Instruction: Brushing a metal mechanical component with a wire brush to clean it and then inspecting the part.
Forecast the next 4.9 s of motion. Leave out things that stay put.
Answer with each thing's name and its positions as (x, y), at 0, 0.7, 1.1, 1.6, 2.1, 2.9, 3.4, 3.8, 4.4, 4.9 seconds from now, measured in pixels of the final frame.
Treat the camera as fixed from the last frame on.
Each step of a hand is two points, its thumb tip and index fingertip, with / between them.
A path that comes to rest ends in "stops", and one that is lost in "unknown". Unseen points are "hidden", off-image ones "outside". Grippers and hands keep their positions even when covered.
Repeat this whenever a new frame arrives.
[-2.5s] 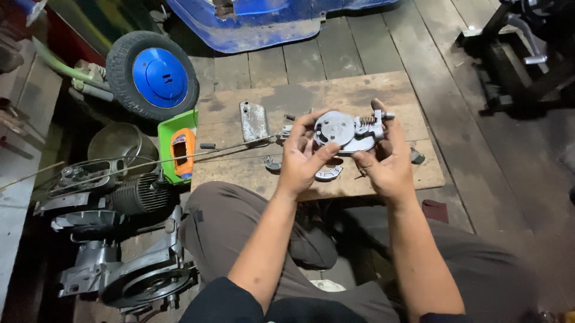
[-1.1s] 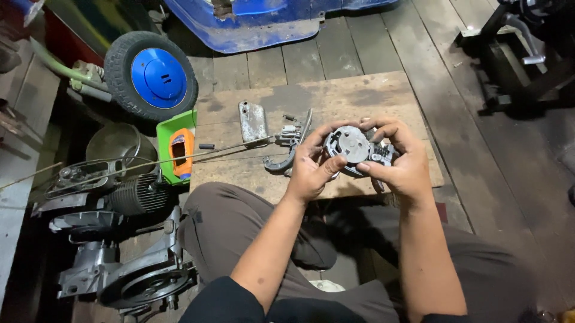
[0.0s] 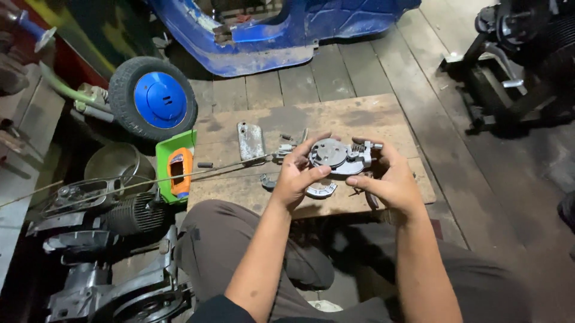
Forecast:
silver gear selector assembly with round disc: (340, 156) (336, 155) (347, 158) (349, 172) (349, 157) (350, 168) (351, 175) (350, 169) (349, 164) (348, 159)
left hand: (328, 169)/(324, 132) (336, 164)/(313, 137) (343, 177)/(326, 141) (335, 192)/(337, 149) (346, 169)/(326, 138) (338, 186)/(336, 145) (334, 196)/(345, 153) (338, 188)/(338, 145) (342, 182)/(335, 141) (343, 174)/(331, 139)
right hand: (346, 187)/(357, 141) (340, 184)/(356, 142) (343, 188)/(362, 138) (351, 201)/(358, 147) (344, 184)/(366, 139) (347, 196)/(363, 144) (353, 207)/(359, 150) (350, 196)/(361, 145) (349, 190)/(365, 138) (344, 189)/(365, 138)

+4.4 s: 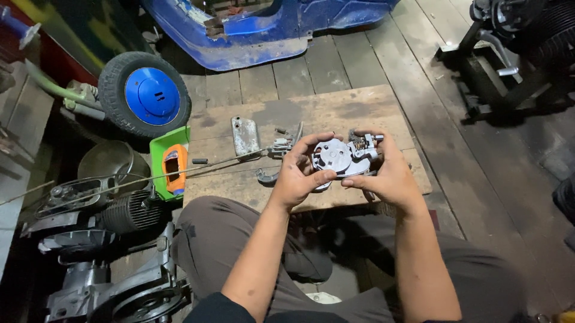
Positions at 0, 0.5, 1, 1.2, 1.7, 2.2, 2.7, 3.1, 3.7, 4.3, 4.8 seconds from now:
silver gear selector assembly with round disc: (342, 157) (341, 152) (344, 152) (342, 153) (351, 147) (330, 137) (314, 137) (311, 140) (321, 139) stops
wire brush with red handle: hidden hidden (373, 165) (373, 165) (373, 165) (373, 165) (373, 165) (373, 165) (367, 156) (381, 156) (366, 149)
small dark coil spring: (281, 130) (281, 130) (281, 130) (281, 130) (281, 130) (281, 130) (281, 130) (281, 130) (280, 129) (277, 106) (333, 122)
left hand: (336, 176)/(328, 134) (337, 168)/(325, 132) (335, 168)/(323, 132) (337, 169)/(320, 132) (311, 149)/(288, 121) (263, 129)/(259, 119) (274, 158)/(276, 138) (275, 154)/(277, 136) (278, 132)/(284, 126) (287, 112)/(281, 101) (337, 138)/(334, 108)
right hand: (344, 183)/(359, 130) (338, 182)/(359, 130) (336, 182)/(357, 131) (336, 179)/(376, 112) (341, 171)/(348, 133) (326, 153)/(338, 130) (319, 152)/(326, 130) (318, 151)/(323, 133) (364, 159)/(366, 154) (365, 160)/(386, 148) (368, 148)/(372, 131)

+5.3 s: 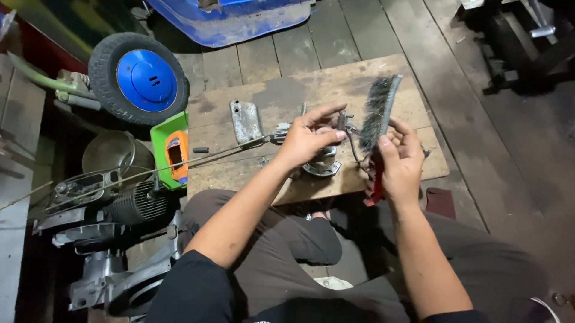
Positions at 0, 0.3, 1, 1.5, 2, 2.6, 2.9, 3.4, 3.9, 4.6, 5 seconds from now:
wire brush with red handle: (380, 139) (386, 132) (376, 134) (375, 132) (376, 135) (385, 134) (380, 135) (380, 134) (381, 135) (378, 136) (361, 144)
small dark coil spring: (341, 121) (352, 137) (350, 135) (352, 136) (353, 138) (354, 139) (352, 139) (352, 139) (352, 140) (351, 140) (343, 147)
left hand: (342, 137)/(338, 105) (346, 149)/(350, 130) (344, 138)/(349, 131) (344, 139)/(350, 131) (344, 142)/(351, 135) (346, 143)/(350, 136) (344, 144)/(350, 137) (346, 143)/(353, 135) (346, 144)/(353, 137) (345, 144)/(352, 137) (343, 149)/(349, 143)
right hand: (389, 137)/(392, 120) (381, 133)/(392, 131) (366, 137)/(377, 136) (366, 140)/(377, 133) (368, 140)/(380, 133) (374, 140)/(381, 135) (369, 142)/(376, 137) (371, 141)/(379, 134) (371, 142)/(380, 134) (367, 142)/(377, 136) (355, 156)/(366, 143)

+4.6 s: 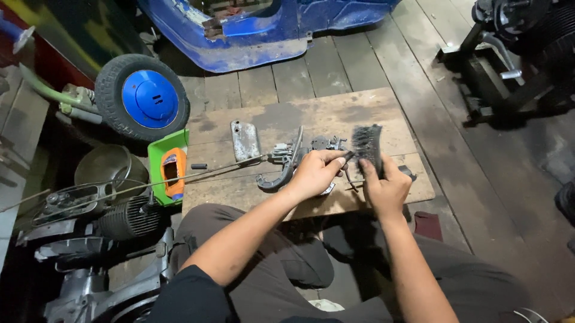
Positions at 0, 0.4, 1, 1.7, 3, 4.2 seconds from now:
wire brush with red handle: (371, 155) (355, 162) (365, 156) stops
right hand: (362, 160)/(371, 154) (351, 172)/(360, 161) (358, 162)/(367, 155) (360, 162)/(366, 157) (361, 160)/(368, 156) (357, 163)/(365, 157)

